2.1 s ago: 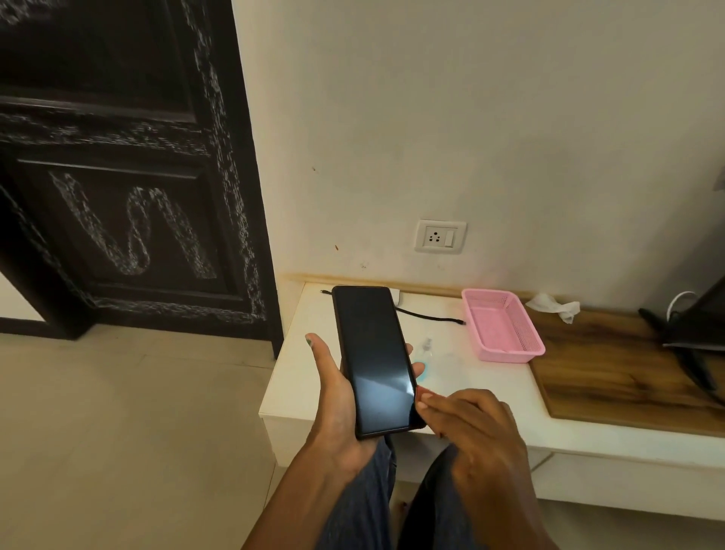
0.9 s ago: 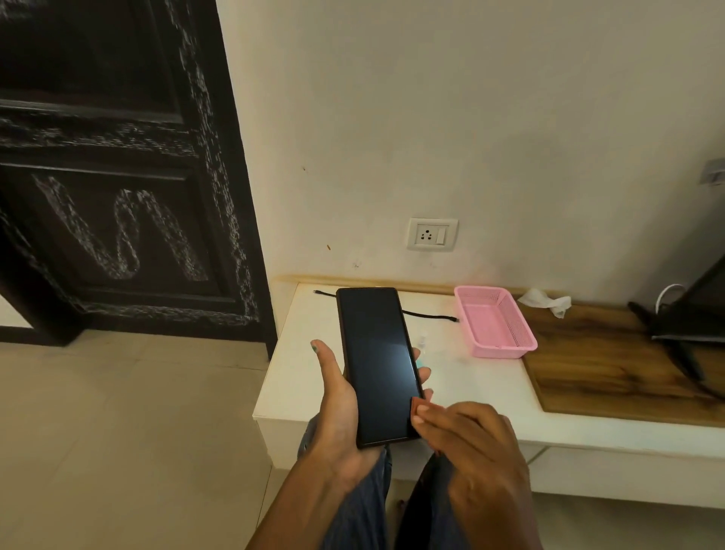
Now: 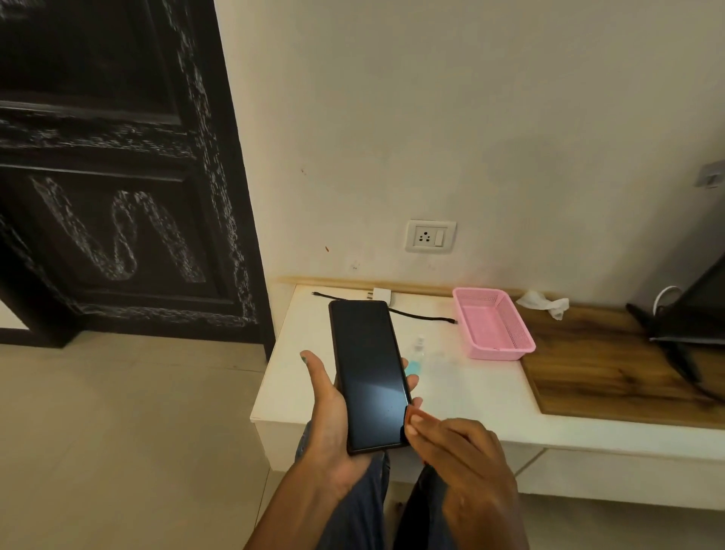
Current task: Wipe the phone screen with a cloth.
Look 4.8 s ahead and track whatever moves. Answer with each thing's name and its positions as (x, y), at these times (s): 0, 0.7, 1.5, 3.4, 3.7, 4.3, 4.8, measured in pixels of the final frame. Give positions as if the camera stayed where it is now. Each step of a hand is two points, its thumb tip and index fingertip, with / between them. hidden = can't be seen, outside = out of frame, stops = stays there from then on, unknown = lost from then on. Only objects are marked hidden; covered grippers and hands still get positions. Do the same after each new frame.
black smartphone: (370, 373) (394, 376) (412, 385) (392, 385) (381, 395) (399, 395) (397, 394)
small rust-orange cloth: (413, 415) (424, 387) (439, 327) (372, 396) (366, 433) (413, 397) (416, 397)
left hand: (313, 348)/(395, 357) (337, 347)/(420, 363) (359, 352)/(435, 364) (323, 368)/(412, 387) (307, 367)/(395, 373) (332, 355)/(420, 373) (327, 358)/(414, 374)
right hand: (419, 444)/(409, 429) (440, 420)/(421, 395) (454, 369)/(444, 337) (386, 427)/(358, 413) (365, 447)/(356, 450) (423, 364)/(431, 349) (442, 388)/(445, 377)

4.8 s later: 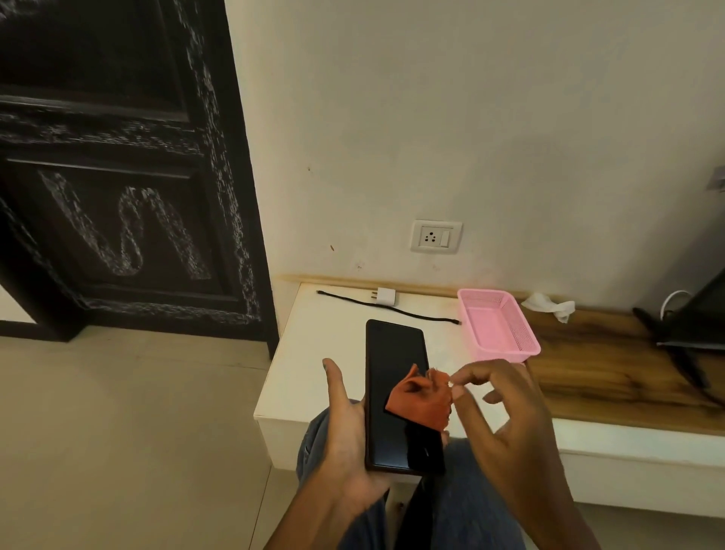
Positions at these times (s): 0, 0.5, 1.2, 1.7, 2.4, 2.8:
black smartphone: (402, 395) (411, 403) (412, 402) (428, 412) (435, 409) (428, 412)
small rust-orange cloth: (421, 398) (416, 395) (477, 366) (481, 351) (439, 335) (438, 354)
left hand: (332, 356)/(419, 374) (350, 359)/(434, 388) (352, 358)/(438, 386) (369, 365)/(452, 389) (382, 365)/(459, 381) (376, 365)/(457, 387)
right hand: (448, 389)/(451, 378) (424, 407)/(415, 397) (492, 357)/(482, 343) (467, 342)/(466, 334) (450, 388)/(446, 343) (440, 409)/(443, 360)

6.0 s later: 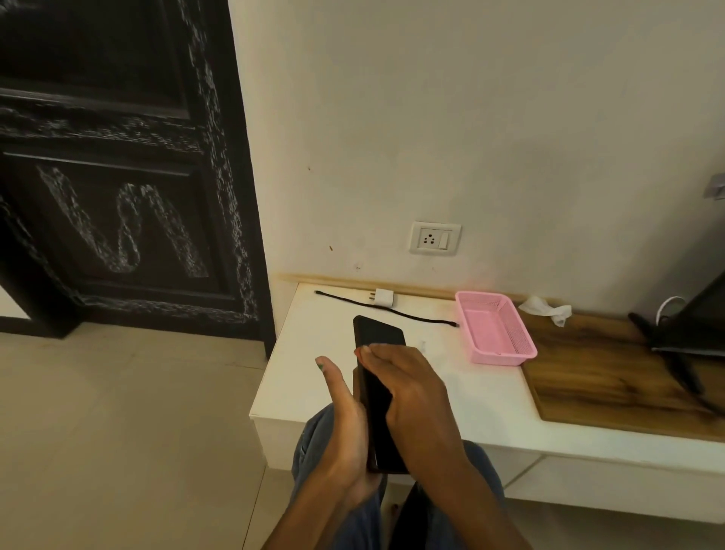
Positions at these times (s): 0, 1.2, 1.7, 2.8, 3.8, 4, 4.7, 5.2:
black smartphone: (381, 392) (349, 362) (386, 370) (369, 380) (361, 369) (375, 375) (392, 393) (392, 386)
small rust-orange cloth: hidden hidden (426, 319) (384, 400) (389, 401) (388, 367) (444, 337) (455, 403)
left hand: (329, 359)/(385, 358) (308, 335)/(366, 336) (349, 336)/(409, 348) (335, 348)/(393, 366) (327, 343)/(391, 358) (343, 346)/(404, 368) (365, 363)/(417, 374) (364, 360)/(415, 368)
right hand: (365, 400)/(346, 371) (427, 458)/(407, 448) (446, 319)/(416, 297) (397, 411)/(386, 402) (408, 414)/(394, 399) (403, 394)/(395, 368) (446, 326)/(437, 308) (468, 393)/(460, 378)

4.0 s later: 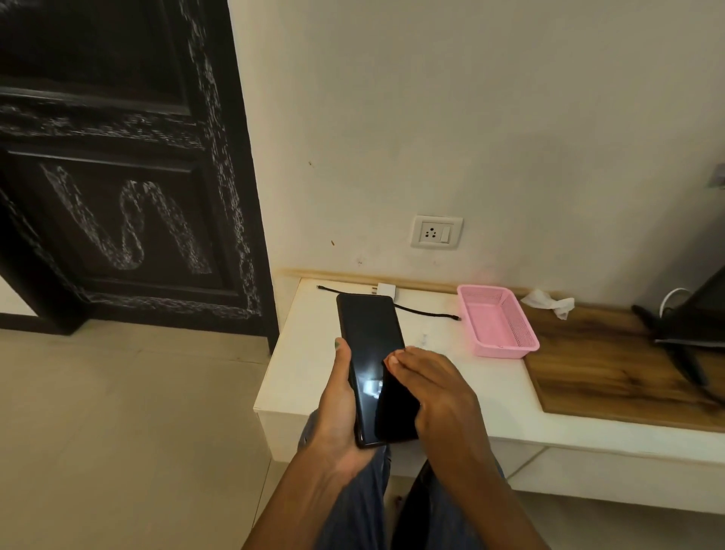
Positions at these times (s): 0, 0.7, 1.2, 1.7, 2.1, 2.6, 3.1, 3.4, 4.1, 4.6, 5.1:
black smartphone: (377, 367) (395, 386) (395, 380) (401, 374) (393, 370) (394, 371) (396, 370) (397, 371) (386, 344) (374, 351) (364, 359)
small rust-orange cloth: (390, 359) (446, 330) (457, 395) (455, 395) (466, 385) (455, 392) (466, 399) (461, 397) (467, 400) stops
left hand: (346, 340)/(405, 361) (367, 356)/(418, 366) (366, 353)/(417, 361) (371, 347)/(423, 358) (371, 341)/(413, 347) (376, 341)/(416, 354) (379, 340)/(417, 355) (380, 341)/(417, 356) (360, 319)/(395, 333) (350, 318)/(374, 335) (343, 330)/(349, 343)
right hand: (405, 386)/(397, 361) (448, 319)/(439, 301) (470, 385)/(462, 370) (465, 382)/(457, 375) (477, 372)/(470, 373) (459, 381)/(460, 380) (470, 397)/(474, 391) (457, 407)/(458, 395) (415, 375)/(406, 361) (393, 373)/(390, 366) (382, 385)/(382, 379)

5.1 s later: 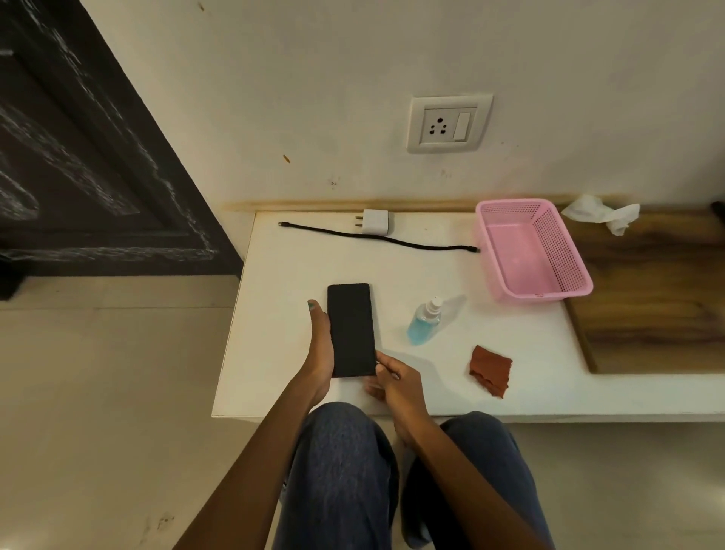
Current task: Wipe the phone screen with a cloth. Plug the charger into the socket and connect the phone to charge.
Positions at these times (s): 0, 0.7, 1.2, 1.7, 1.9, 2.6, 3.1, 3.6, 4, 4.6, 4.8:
white charger adapter: (375, 221) (375, 221) (375, 221) (375, 221) (361, 220) (299, 324) (307, 324) stops
short black charging cable: (377, 237) (377, 237) (377, 237) (377, 237) (377, 237) (377, 237) (304, 227) (320, 248) (387, 275) (440, 287) (444, 288)
left hand: (312, 305)/(328, 309) (311, 323)/(304, 307) (328, 327)/(306, 303) (330, 329)/(306, 307) (327, 328)/(303, 306) (316, 322)/(290, 301) stops
right hand: (377, 365)/(377, 352) (361, 344)/(349, 339) (381, 212)/(377, 198) (382, 237)/(381, 210) (369, 234)/(364, 207) (287, 342)/(272, 296) (295, 231)/(296, 226) (315, 245)/(309, 240) (313, 246)/(310, 246) (299, 303)/(309, 322) (303, 296)/(296, 300)

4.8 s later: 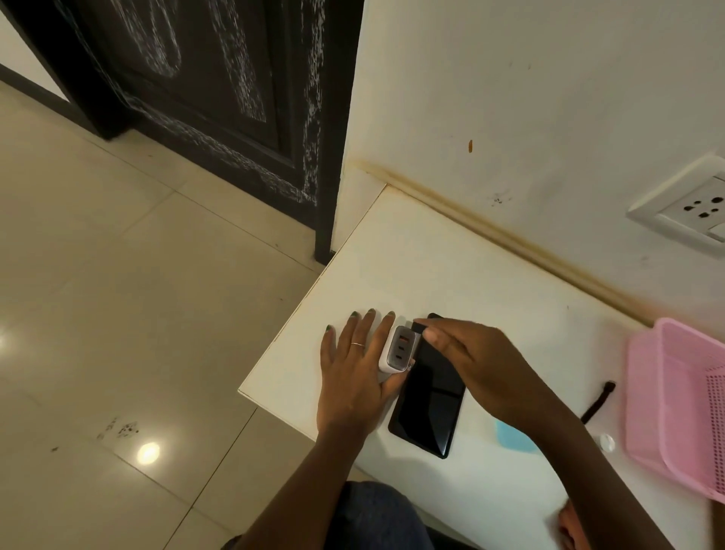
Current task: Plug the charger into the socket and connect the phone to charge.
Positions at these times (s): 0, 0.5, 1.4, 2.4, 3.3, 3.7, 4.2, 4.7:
white charger adapter: (398, 348) (397, 350) (396, 352) (645, 229) (691, 238) (702, 229) stops
short black charging cable: (591, 409) (497, 317) (473, 314) (594, 275) (609, 353) (618, 350) (622, 350) (682, 310)
left hand: (413, 356)/(390, 310) (412, 354)/(390, 312) (405, 355)/(385, 322) (407, 354)/(377, 314) (405, 359)/(377, 318) stops
right hand: (426, 326)/(408, 321) (407, 332)/(400, 324) (385, 348)/(392, 321) (605, 236)/(672, 242) (651, 227)/(708, 257) (662, 218)/(720, 247) (664, 215)/(723, 241) (692, 291)/(690, 311)

